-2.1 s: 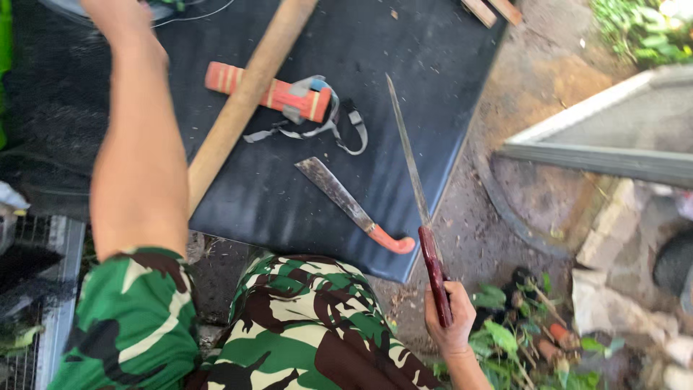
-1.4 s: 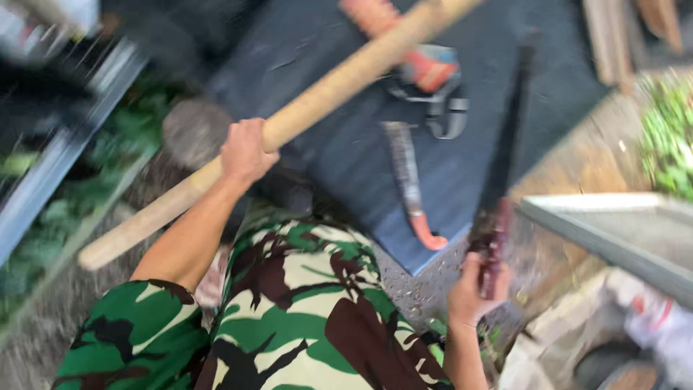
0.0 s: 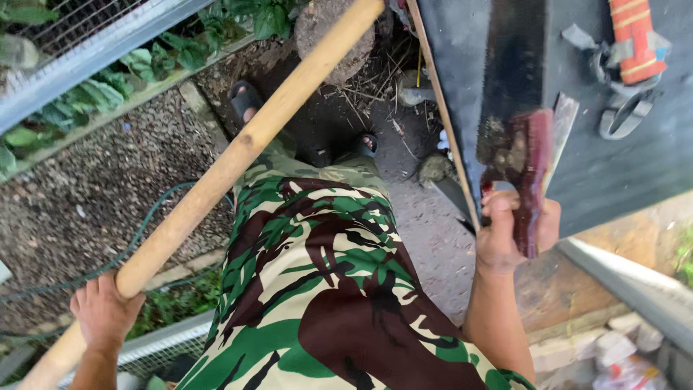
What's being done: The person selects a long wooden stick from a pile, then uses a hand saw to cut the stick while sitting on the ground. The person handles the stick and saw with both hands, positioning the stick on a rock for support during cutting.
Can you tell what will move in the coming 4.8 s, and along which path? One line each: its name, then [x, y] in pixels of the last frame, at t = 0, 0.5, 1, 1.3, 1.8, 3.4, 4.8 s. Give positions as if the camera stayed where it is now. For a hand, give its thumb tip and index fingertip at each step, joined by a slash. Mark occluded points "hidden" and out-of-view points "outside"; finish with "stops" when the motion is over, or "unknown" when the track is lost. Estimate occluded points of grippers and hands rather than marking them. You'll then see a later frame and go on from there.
long bamboo stick: [195, 206] [201, 154] [219, 108] [219, 96] [211, 72] [218, 92] [239, 89]
hand saw with dark red handle: [515, 92] [372, 107] [395, 129] [413, 144] [397, 168] hidden hidden
round log stump: [336, 38] [336, 38] [336, 38] [336, 38] [336, 38] [332, 77] [356, 83]
left hand: [145, 293]/[117, 277] [161, 195]/[142, 170] [176, 154]/[161, 130] [178, 145]/[169, 124] [173, 131]/[163, 117] [182, 132]/[173, 111] [203, 115]/[194, 96]
right hand: [504, 199]/[519, 200] [383, 193]/[388, 197] [395, 179]/[396, 187] [410, 183]/[413, 189] [386, 219]/[387, 223] [378, 59]/[394, 57] [402, 73]/[408, 70]

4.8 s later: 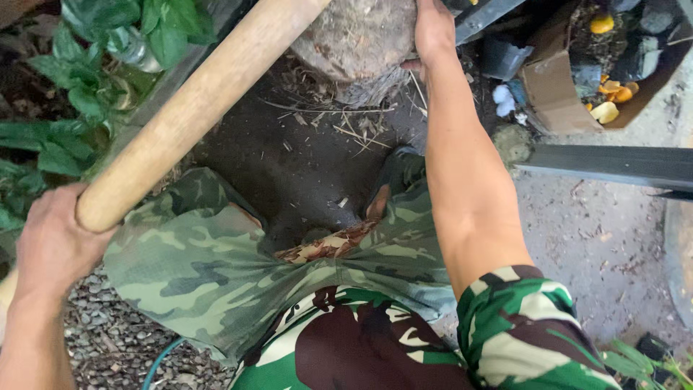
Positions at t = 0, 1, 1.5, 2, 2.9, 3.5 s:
long bamboo stick: [162, 146] [198, 116] [204, 104] [217, 91] [163, 91] [205, 117]
round log stump: [352, 46] [360, 61] [390, 45] stops
left hand: [117, 220]/[85, 194] [183, 163]/[161, 121] [179, 155]/[157, 109] [151, 157]/[132, 110] [332, 46]/outside [341, 64]/[329, 1]
right hand: outside [406, 13]/[420, 14] [342, 42]/outside [316, 64]/outside [335, 37]/outside [343, 49]/outside

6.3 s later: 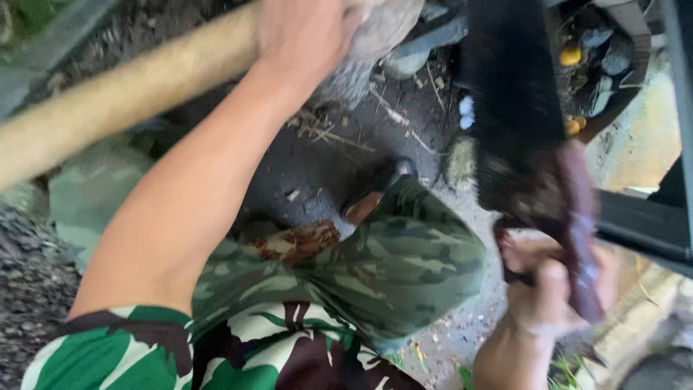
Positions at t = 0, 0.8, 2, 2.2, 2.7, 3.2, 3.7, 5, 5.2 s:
long bamboo stick: [146, 85] [172, 69] [168, 62] [168, 64] [173, 58] [143, 52] [161, 57] [172, 55] [172, 55]
hand saw with dark red handle: [525, 119] [424, 58] [407, 68] [412, 73] [413, 54] [415, 26] [423, 51] [423, 70] [427, 72]
left hand: [359, 22]/[348, 12] outside outside outside outside outside outside outside outside
right hand: [557, 271]/[568, 251] [446, 178]/[457, 174] [446, 202]/[462, 196] [443, 202]/[460, 196] [443, 170]/[454, 165] [462, 152]/[465, 153] [461, 167]/[462, 168] [460, 186]/[463, 187] [465, 185]/[467, 184]

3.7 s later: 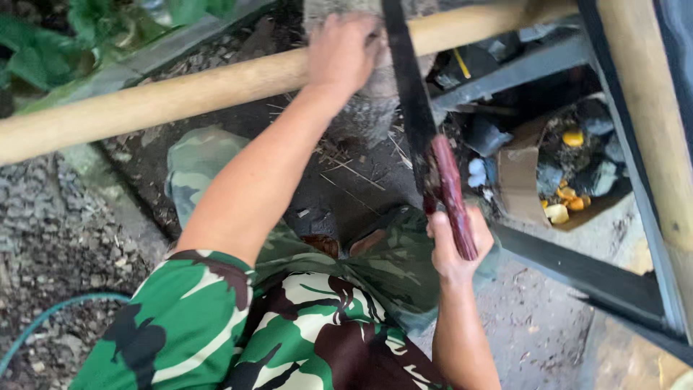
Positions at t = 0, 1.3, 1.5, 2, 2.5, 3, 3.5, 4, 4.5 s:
hand saw with dark red handle: [419, 114] [418, 128] [420, 130] [420, 107] [424, 123] [426, 125] stops
left hand: [376, 41]/[375, 26] [376, 45]/[374, 36] [377, 46]/[373, 38] [378, 49]/[373, 39] [373, 71]/[367, 34] [375, 69]/[369, 34] [373, 69]/[367, 35] stops
right hand: [441, 212]/[442, 214] [438, 229]/[442, 232] [441, 227]/[445, 228] [441, 204]/[446, 209] [447, 218]/[449, 218] [449, 223]/[453, 221] [456, 220]/[456, 218] [455, 221]/[455, 224] [455, 218]/[455, 214]

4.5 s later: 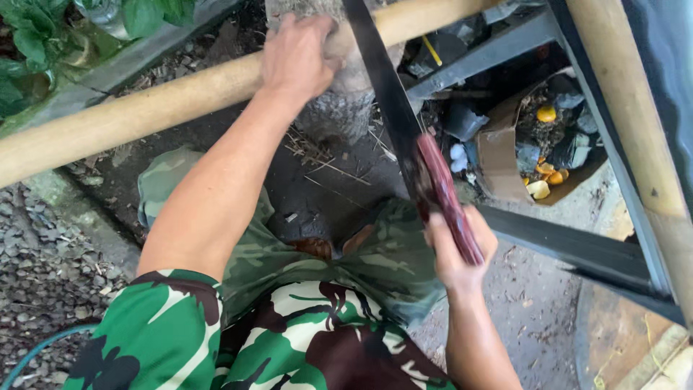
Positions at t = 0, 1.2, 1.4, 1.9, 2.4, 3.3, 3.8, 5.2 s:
long bamboo stick: [195, 94] [208, 99] [206, 100] [211, 100] [205, 100] [211, 102] [207, 98] [202, 100]
hand saw with dark red handle: [400, 110] [396, 118] [391, 101] [396, 101] [400, 111] [394, 75] [391, 65] [397, 85]
left hand: [337, 65]/[331, 33] [351, 74]/[339, 45] [352, 74]/[341, 44] [352, 72]/[342, 44] [353, 69]/[344, 43] [354, 65]/[345, 36] [353, 71]/[344, 44] [349, 65]/[341, 37]
right hand: [434, 205]/[434, 201] [424, 220]/[426, 225] [421, 196]/[424, 201] [422, 199]/[424, 200] [430, 209]/[432, 207] [420, 169]/[425, 181] [423, 155]/[426, 165] [434, 187]/[436, 187]

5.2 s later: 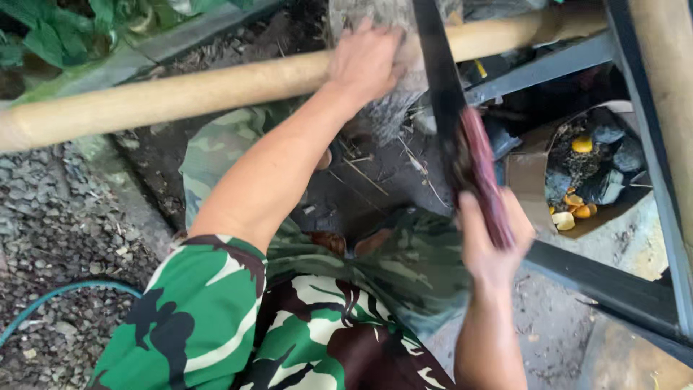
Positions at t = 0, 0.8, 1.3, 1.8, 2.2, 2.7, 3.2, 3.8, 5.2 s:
long bamboo stick: [249, 82] [256, 96] [250, 98] [245, 99] [246, 97] [245, 96] [244, 100] [242, 100] [238, 99]
hand saw with dark red handle: [447, 92] [442, 91] [443, 94] [448, 134] [453, 147] [447, 123] [442, 98] [441, 120] [440, 63]
left hand: [397, 67]/[394, 40] [397, 90]/[394, 53] [326, 98]/[345, 56] [327, 92]/[338, 60] [326, 94]/[339, 60] [328, 88]/[342, 54] [327, 92]/[341, 59] stops
right hand: [469, 200]/[471, 200] [453, 188]/[456, 197] [453, 194]/[453, 199] [464, 236]/[466, 239] [472, 249]/[472, 252] [463, 217]/[465, 216] [453, 192]/[456, 200] [456, 216]/[460, 221] [455, 142]/[454, 151]

